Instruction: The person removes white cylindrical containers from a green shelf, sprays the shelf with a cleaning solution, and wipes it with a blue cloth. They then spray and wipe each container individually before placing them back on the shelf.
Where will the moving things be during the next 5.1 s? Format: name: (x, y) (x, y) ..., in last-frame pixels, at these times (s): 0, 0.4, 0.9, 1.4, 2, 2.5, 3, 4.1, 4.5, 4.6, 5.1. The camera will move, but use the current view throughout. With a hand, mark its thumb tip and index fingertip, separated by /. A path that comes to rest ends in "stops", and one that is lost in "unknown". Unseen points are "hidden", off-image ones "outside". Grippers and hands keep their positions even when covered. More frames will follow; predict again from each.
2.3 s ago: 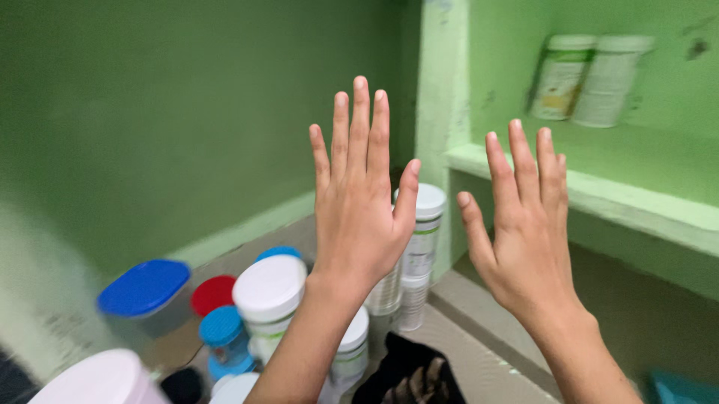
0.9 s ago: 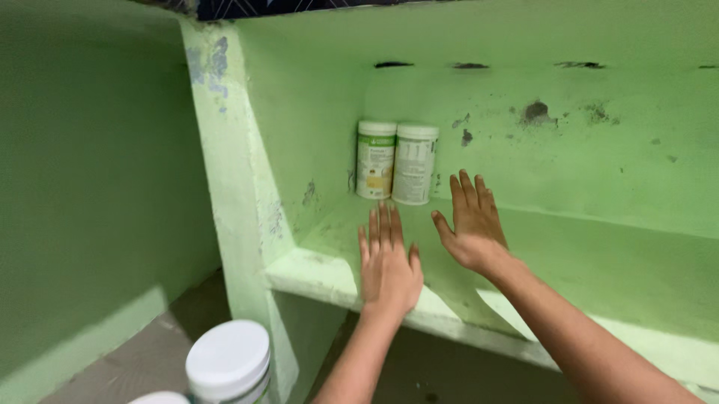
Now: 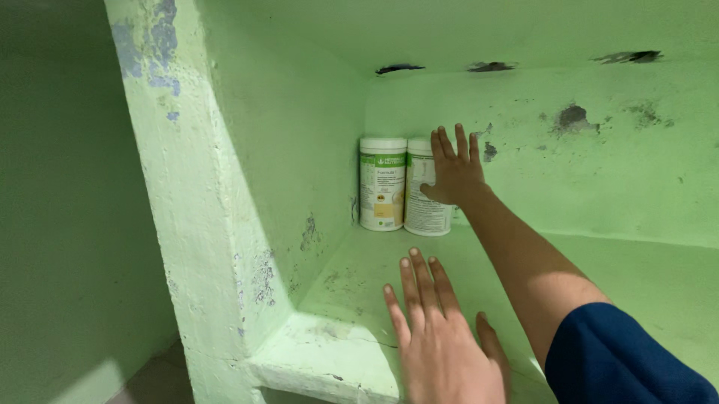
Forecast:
white canister with nutrition label: (426, 189) (442, 191) (500, 217) (638, 291) hidden hidden hidden hidden hidden hidden hidden
left hand: (483, 312)/(423, 257) (481, 317)/(422, 259) (489, 338)/(430, 283) outside/(447, 345) unknown
right hand: (426, 191)/(436, 132) (423, 176)/(448, 129) (486, 191)/(502, 136) (648, 250)/(625, 143) unknown

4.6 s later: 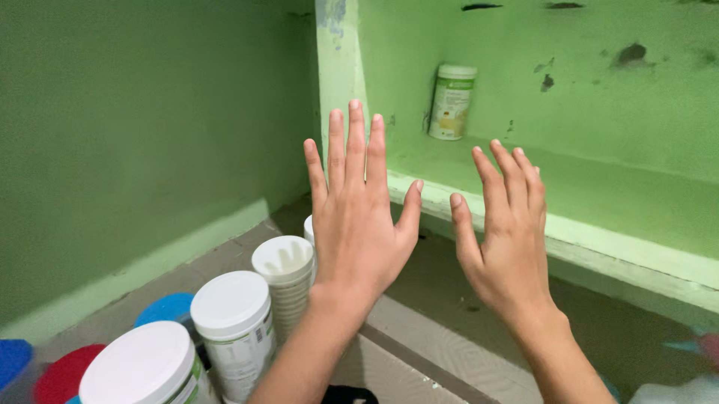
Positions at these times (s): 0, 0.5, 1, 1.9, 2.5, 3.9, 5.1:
white canister with green and yellow label: (452, 102) (452, 102) (452, 102) (452, 102) (459, 104) (542, 134) outside
left hand: (417, 184)/(373, 114) (473, 115)/(451, 65) (454, 117)/(453, 78) (463, 103)/(457, 60) (460, 113)/(452, 68) (549, 162)/(553, 81) outside
right hand: (458, 201)/(479, 154) (539, 140)/(563, 98) (515, 142)/(529, 107) (503, 159)/(515, 130) (504, 163)/(511, 134) (495, 182)/(567, 128) outside

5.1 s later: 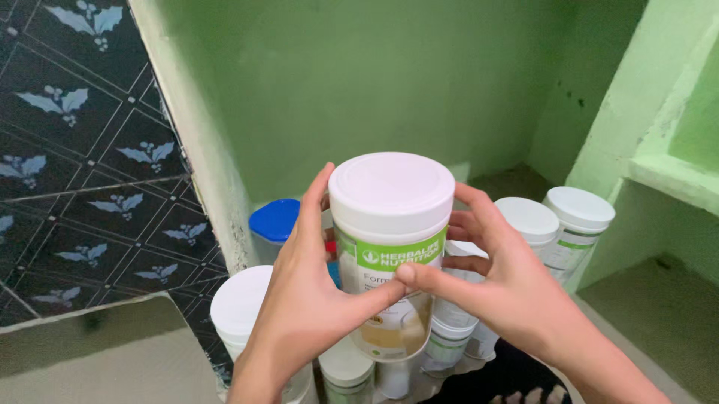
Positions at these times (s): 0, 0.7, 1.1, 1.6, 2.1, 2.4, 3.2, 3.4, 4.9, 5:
white canister with green and yellow label: (390, 256) (337, 320) (325, 314) (339, 312) (347, 320) (354, 318) (394, 273) hidden hidden hidden
left hand: (412, 280)/(328, 163) (353, 343)/(315, 272) (344, 341)/(306, 275) (342, 340)/(316, 258) (365, 329)/(312, 266) (388, 314)/(330, 221) (675, 168)/(640, 97) outside outside outside
right hand: (408, 276)/(439, 187) (356, 342)/(360, 274) (348, 341)/(343, 287) (374, 340)/(358, 273) (403, 293)/(408, 239) (418, 270)/(428, 214) outside outside outside outside

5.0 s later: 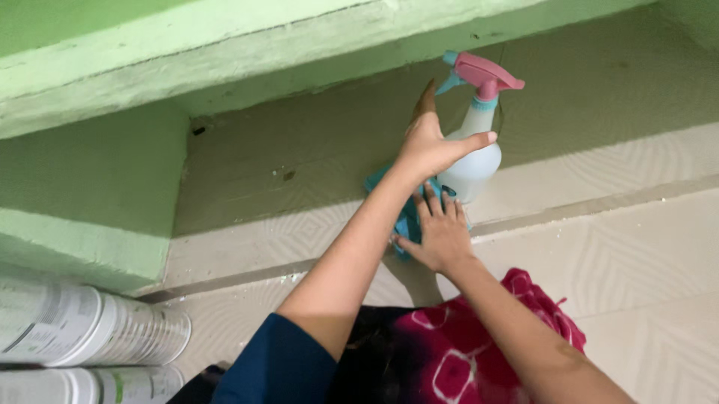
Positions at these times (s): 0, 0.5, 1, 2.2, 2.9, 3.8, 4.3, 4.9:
spray bottle with pink head: (473, 140) (476, 156) (464, 159) (325, 206) (240, 142) outside outside outside
blue cloth: (404, 211) (400, 209) (433, 217) outside outside outside outside outside
left hand: (490, 139)/(427, 81) (497, 122)/(446, 91) (456, 110)/(453, 117) (168, 148)/(244, 124) outside unknown
right hand: (395, 239)/(418, 186) (407, 241)/(416, 215) (454, 246)/(453, 212) outside outside outside outside outside

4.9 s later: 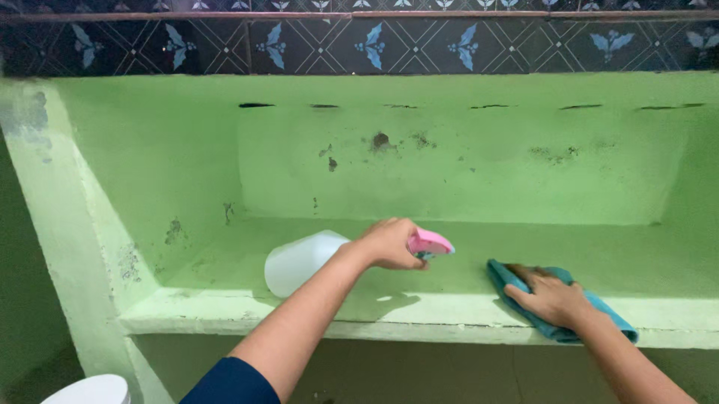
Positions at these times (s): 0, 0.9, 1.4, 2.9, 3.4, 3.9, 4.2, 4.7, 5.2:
spray bottle with pink head: (331, 256) (321, 272) (304, 273) (320, 263) (318, 265) (321, 250) (342, 232) (290, 249) (271, 254)
blue cloth: (558, 303) (469, 306) (420, 309) (394, 270) (450, 248) (499, 246) (500, 249) (501, 248) (434, 242)
left hand: (422, 269)/(416, 248) (417, 278)/(413, 268) (400, 270)/(401, 260) (385, 261)/(391, 241) (386, 263)/(392, 245) (390, 232)/(396, 232) (389, 165)/(380, 158) (381, 226)/(371, 222) (360, 223)/(349, 220)
right hand: (508, 291)/(515, 263) (422, 303)/(432, 274) (386, 311)/(394, 280) (381, 290)/(379, 281) (439, 253)/(451, 239) (481, 260)/(501, 241) (482, 262)/(501, 244) (482, 262)/(502, 245) (413, 254)/(429, 237)

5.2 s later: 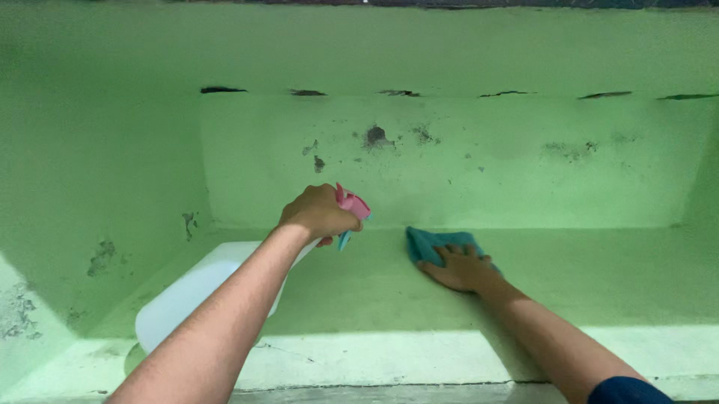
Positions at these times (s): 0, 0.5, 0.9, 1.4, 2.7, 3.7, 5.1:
spray bottle with pink head: (230, 275) (208, 281) (208, 282) (215, 277) outside outside (117, 368)
blue cloth: (447, 252) (340, 297) (505, 261) (518, 244) (387, 289) (142, 312) (447, 270)
left hand: (355, 230)/(340, 225) (341, 218)/(323, 219) (342, 229)/(331, 223) (348, 231)/(342, 230) (222, 403)/outside outside (226, 255)/(219, 263)
right hand: (419, 266)/(437, 244) (348, 338)/(342, 293) (492, 280)/(505, 256) (483, 251)/(507, 237) (368, 322)/(380, 277) (87, 369)/(125, 311) (422, 292)/(436, 262)

